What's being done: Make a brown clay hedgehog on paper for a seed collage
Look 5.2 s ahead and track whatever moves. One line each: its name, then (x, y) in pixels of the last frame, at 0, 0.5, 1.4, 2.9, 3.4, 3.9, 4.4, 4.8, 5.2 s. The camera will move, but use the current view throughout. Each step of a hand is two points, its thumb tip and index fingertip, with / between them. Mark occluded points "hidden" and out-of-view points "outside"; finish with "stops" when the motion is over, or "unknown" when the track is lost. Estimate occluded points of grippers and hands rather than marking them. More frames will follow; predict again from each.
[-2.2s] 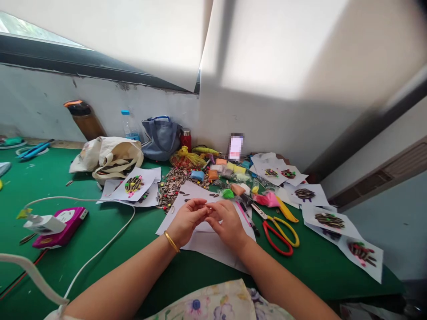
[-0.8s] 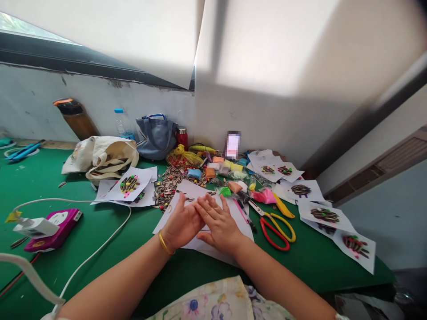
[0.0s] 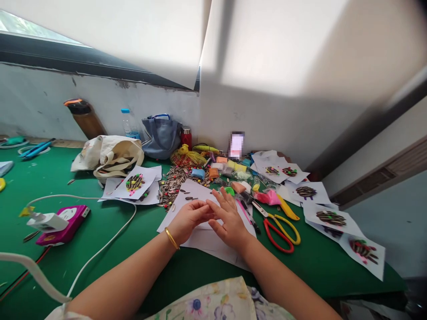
small white paper with hedgehog drawing: (206, 224) (206, 224) (208, 215) (208, 215) (207, 213) (208, 196) (214, 200) (211, 204) (210, 204)
flat brown clay piece: hidden (209, 211) (214, 213) (212, 214) (213, 212) (208, 195) (214, 198) (210, 202) (210, 202)
left hand: (210, 207)/(212, 207) (214, 209)/(210, 207) (196, 208)/(198, 203) (210, 207)/(211, 205) (210, 206)/(210, 203) (200, 194)/(201, 189) (204, 202)/(206, 199) (207, 209)/(208, 204) (206, 204)/(206, 207)
right hand: (209, 220)/(206, 201) (214, 213)/(210, 206) (219, 207)/(216, 206) (212, 209)/(207, 207) (219, 205)/(217, 195) (208, 215)/(206, 217) (218, 206)/(215, 216) (216, 209)/(212, 216) (216, 209)/(213, 218)

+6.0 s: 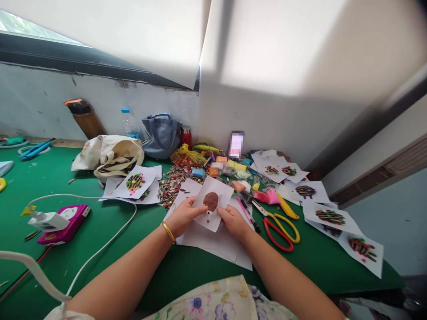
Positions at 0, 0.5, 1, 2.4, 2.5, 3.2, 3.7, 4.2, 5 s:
left hand: (210, 208)/(210, 204) (211, 208)/(210, 203) (209, 204)/(210, 200) (208, 204)/(209, 201) (209, 204)/(209, 201) (206, 202)/(205, 208) (206, 201)/(203, 210) (207, 204)/(207, 210) (207, 203)/(203, 211)

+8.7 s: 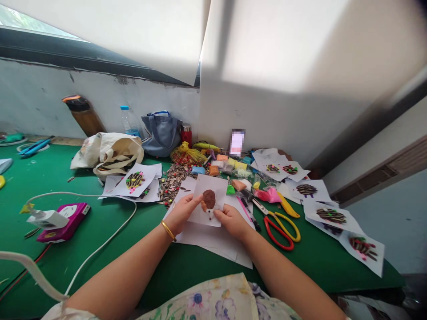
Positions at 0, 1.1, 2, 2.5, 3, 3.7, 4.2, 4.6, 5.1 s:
left hand: (205, 196)/(204, 208) (205, 197)/(202, 204) (209, 205)/(209, 205) (209, 210)/(209, 207) (208, 207)/(208, 204) (205, 201)/(205, 202) (203, 198)/(202, 205) (201, 195)/(201, 205) (206, 203)/(204, 203)

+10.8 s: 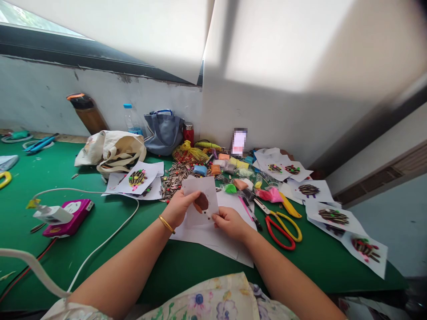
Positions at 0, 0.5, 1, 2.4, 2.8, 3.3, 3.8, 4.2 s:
small white paper with hedgehog drawing: (201, 201) (201, 201) (203, 199) (211, 215) (211, 217) (209, 216) (210, 212) (211, 210)
flat brown clay piece: (202, 201) (201, 202) (203, 198) (211, 213) (211, 216) (209, 213) (209, 210) (211, 207)
left hand: (203, 191)/(205, 203) (203, 192)/(204, 204) (205, 196)/(203, 203) (216, 207)/(213, 211) (217, 209)/(214, 212) (216, 208)/(212, 211) (216, 211)/(212, 208) (214, 208)/(211, 208)
right hand: (213, 216)/(215, 224) (212, 217)/(214, 225) (213, 215)/(213, 221) (215, 209)/(214, 215) (214, 209)/(213, 214) (213, 215)/(211, 218) (213, 212)/(210, 214) (215, 210)/(210, 209)

